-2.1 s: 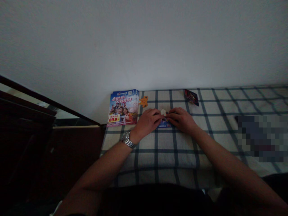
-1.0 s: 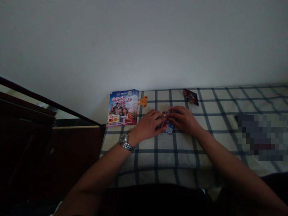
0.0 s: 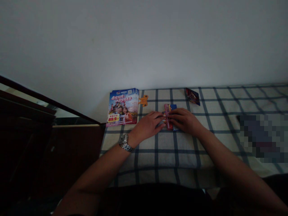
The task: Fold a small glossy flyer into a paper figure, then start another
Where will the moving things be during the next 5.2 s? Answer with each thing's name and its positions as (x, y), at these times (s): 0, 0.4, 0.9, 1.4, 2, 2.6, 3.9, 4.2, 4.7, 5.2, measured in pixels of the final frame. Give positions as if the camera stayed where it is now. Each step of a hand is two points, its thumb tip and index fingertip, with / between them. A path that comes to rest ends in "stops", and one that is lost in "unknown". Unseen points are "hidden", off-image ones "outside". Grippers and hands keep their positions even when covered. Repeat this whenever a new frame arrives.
right hand: (171, 121)/(167, 118) (170, 122)/(166, 119) (170, 122)/(166, 118) (171, 122)/(167, 119) (174, 120)/(170, 119) (174, 120)/(171, 120) (174, 118)/(171, 119) (173, 116)/(171, 116) (172, 116)/(172, 116) (172, 114)/(171, 115)

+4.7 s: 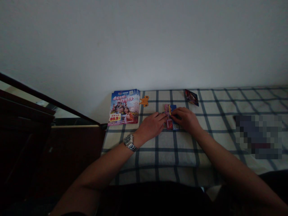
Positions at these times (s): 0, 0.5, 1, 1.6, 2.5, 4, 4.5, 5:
right hand: (172, 116)/(172, 117) (172, 115)/(171, 116) (171, 109)/(171, 111) (171, 104)/(171, 105) (172, 115)/(172, 115) (173, 124)/(173, 122) (174, 128)/(172, 122) (174, 129)/(172, 122)

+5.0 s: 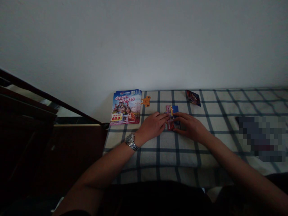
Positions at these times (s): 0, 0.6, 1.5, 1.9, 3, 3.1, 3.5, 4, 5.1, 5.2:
left hand: (166, 124)/(170, 118) (167, 122)/(169, 114) (165, 123)/(169, 115) (164, 123)/(169, 117) (166, 124)/(170, 117) (167, 126)/(169, 117) (163, 121)/(166, 118) (161, 118)/(163, 116) (158, 113)/(159, 103) (158, 113)/(159, 104)
right hand: (175, 129)/(174, 123) (175, 129)/(172, 124) (173, 123)/(169, 120) (173, 123)/(169, 119) (173, 123)/(169, 119) (173, 122)/(170, 120) (176, 120)/(171, 119) (177, 120)/(175, 118) (179, 114)/(181, 106) (179, 114)/(180, 106)

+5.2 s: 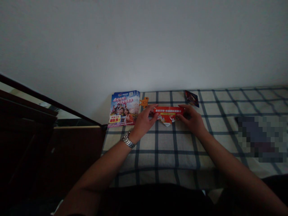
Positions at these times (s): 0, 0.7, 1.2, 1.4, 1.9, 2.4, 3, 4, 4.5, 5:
left hand: (157, 114)/(157, 105) (158, 117)/(160, 110) (165, 125)/(169, 122) (167, 129)/(171, 126) (167, 129)/(171, 126) (165, 124)/(168, 119) (163, 123)/(165, 116) (164, 125)/(166, 119) (163, 123)/(165, 118) (163, 122)/(167, 121)
right hand: (177, 115)/(179, 107) (175, 117)/(175, 111) (175, 117)/(174, 113) (175, 118)/(174, 114) (175, 118)/(172, 113) (174, 118)/(172, 115) (172, 124)/(167, 120) (172, 124)/(167, 119) (172, 124)/(168, 120) (171, 124)/(169, 122)

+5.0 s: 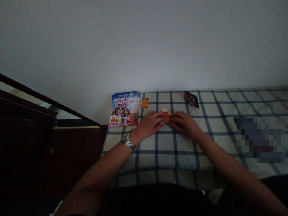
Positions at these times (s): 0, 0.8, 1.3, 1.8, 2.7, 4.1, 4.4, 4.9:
folded colorful glossy flyer: (166, 116) (167, 117) (166, 117) (166, 117) (167, 118) (168, 121) stops
left hand: (163, 122)/(166, 121) (164, 121)/(166, 118) (164, 120)/(166, 119) (164, 123)/(167, 120) (166, 126)/(169, 120) (168, 129)/(169, 123) stops

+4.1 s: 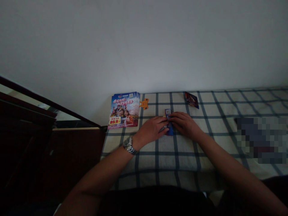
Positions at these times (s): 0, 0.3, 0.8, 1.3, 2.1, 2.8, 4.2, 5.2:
left hand: (169, 130)/(169, 124) (168, 130)/(169, 124) (167, 129)/(169, 124) (163, 127)/(168, 124) (167, 128)/(168, 125) stops
right hand: (173, 124)/(168, 121) (173, 124)/(168, 118) (172, 123)/(167, 118) (171, 125)/(167, 119) (171, 125)/(167, 119) (171, 125)/(167, 118) (172, 122)/(168, 118) (174, 116)/(170, 115)

